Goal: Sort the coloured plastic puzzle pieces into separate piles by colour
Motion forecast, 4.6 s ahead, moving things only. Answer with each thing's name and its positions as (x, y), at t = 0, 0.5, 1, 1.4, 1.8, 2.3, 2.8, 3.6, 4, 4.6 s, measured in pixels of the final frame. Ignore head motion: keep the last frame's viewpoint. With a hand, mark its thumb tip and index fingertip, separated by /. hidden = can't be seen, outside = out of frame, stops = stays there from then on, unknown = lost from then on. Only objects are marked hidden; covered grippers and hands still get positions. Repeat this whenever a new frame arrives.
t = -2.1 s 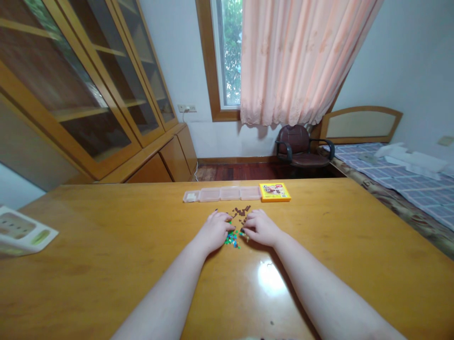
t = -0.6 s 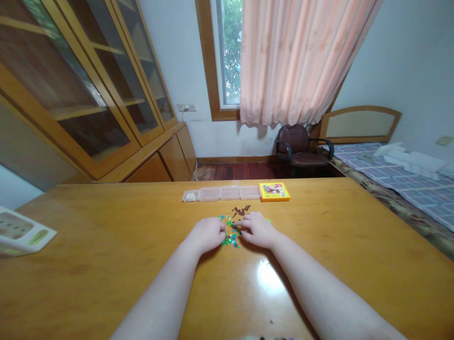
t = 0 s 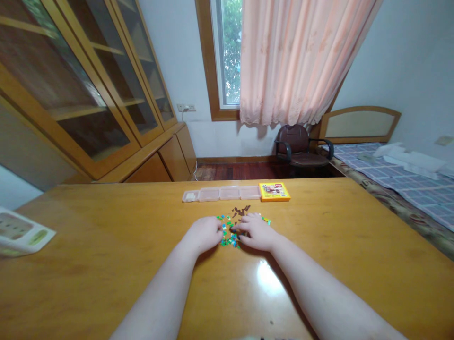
left hand: (220, 233)/(221, 237) (223, 240)/(229, 239) (245, 243)/(244, 220) (234, 220)/(233, 202) (225, 227)/(235, 227) (217, 230)/(224, 229) (250, 274)/(238, 245) (243, 256)/(234, 231) (239, 253)/(228, 229) (243, 247)/(235, 227)
right hand: (240, 237)/(233, 231) (243, 224)/(247, 231) (250, 211)/(253, 222) (250, 211)/(254, 222) (245, 228)/(240, 229) (245, 225)/(248, 231) (246, 222)/(248, 229) (246, 228)/(239, 227) (246, 228)/(239, 226) (246, 227)/(243, 229)

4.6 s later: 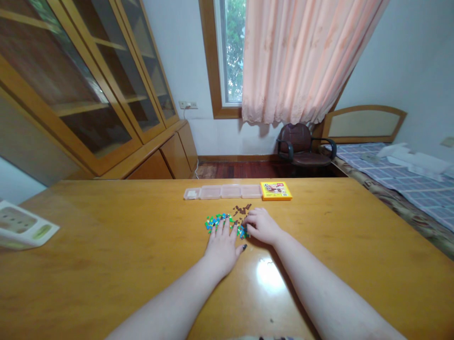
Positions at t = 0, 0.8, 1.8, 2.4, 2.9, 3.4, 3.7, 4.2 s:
left hand: (243, 245)/(236, 225) (247, 248)/(244, 227) (237, 236)/(234, 219) (235, 241)/(226, 221) (241, 236)/(235, 217) (240, 234)/(240, 219) (240, 233)/(242, 222) (230, 228)/(238, 228)
right hand: (247, 226)/(244, 227) (249, 225)/(242, 225) (251, 221)/(246, 222) (250, 220)/(246, 223) (250, 221)/(245, 222) (249, 222)/(243, 221) (252, 214)/(253, 221) (255, 214)/(257, 224)

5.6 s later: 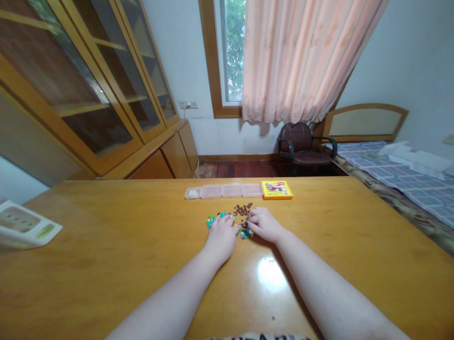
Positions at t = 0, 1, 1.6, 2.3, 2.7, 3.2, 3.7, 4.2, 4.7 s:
bunch of green, blue and yellow puzzle pieces: (226, 224) (226, 224) (226, 224) (226, 224) (231, 225) (231, 226) (238, 228) (240, 231) (242, 230)
left hand: (236, 232)/(242, 228) (234, 231)/(242, 221) (237, 231)/(240, 231) (235, 235)/(240, 230) (214, 220)/(212, 205) (213, 210)/(218, 203) (233, 229)/(234, 215) (244, 246)/(236, 223) (243, 240)/(238, 219)
right hand: (247, 223)/(252, 231) (247, 223)/(253, 233) (245, 225)/(252, 234) (257, 207)/(256, 215) (265, 201)/(259, 202) (262, 202)/(256, 206) (258, 209)/(252, 216) (257, 206)/(252, 216) (258, 206)/(253, 213)

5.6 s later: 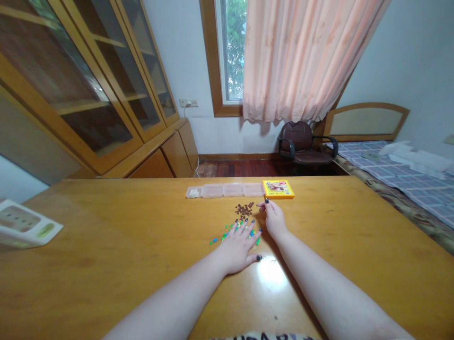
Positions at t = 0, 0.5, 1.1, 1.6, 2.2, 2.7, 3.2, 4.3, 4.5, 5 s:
bunch of brown puzzle pieces: (244, 210) (244, 210) (243, 209) (241, 209) (254, 204) stops
left hand: (260, 258)/(261, 233) (254, 255)/(246, 229) (213, 204)/(215, 209) (214, 204)/(213, 210) (216, 204)/(216, 211) (216, 206)/(216, 212) (216, 205)/(218, 211) (217, 206)/(219, 211) (217, 206)/(219, 211) (228, 238)/(225, 212)
right hand: (266, 202)/(259, 206) (262, 203)/(257, 206) (240, 230)/(237, 215) (233, 227)/(230, 211) (246, 228)/(242, 212) (238, 218)/(237, 203) (255, 228)/(256, 210) (247, 230)/(248, 211) (246, 229)/(248, 211) (239, 264)/(240, 220)

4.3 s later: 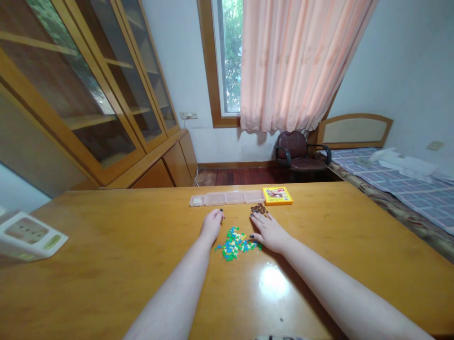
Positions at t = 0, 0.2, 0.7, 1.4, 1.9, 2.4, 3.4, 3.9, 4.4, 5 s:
bunch of green, blue and yellow puzzle pieces: (236, 244) (236, 244) (237, 241) (246, 242) (247, 239) stops
left hand: (220, 213)/(222, 218) (221, 213)/(223, 218) (233, 244)/(228, 219) (246, 224)/(240, 211) (245, 227)/(247, 219) (243, 229)/(240, 216) (233, 219)/(241, 216) (238, 224)/(246, 222) (234, 221)/(241, 225) (233, 220)/(238, 224)
right hand: (250, 235)/(250, 217) (250, 235)/(250, 217) (244, 269)/(243, 226) (237, 250)/(234, 225) (251, 223)/(247, 217) (258, 222)/(252, 214) (260, 219)/(252, 213) (255, 224)/(249, 223) (254, 223)/(247, 220) (252, 228)/(245, 227)

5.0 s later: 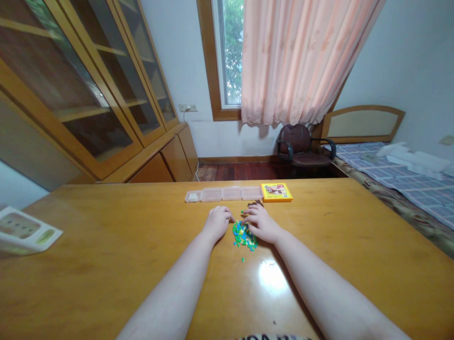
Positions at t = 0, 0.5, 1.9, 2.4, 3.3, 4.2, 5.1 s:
left hand: (230, 218)/(235, 222) (232, 221)/(237, 222) (232, 220)/(234, 221) (231, 233)/(234, 221) (234, 228)/(241, 221) stops

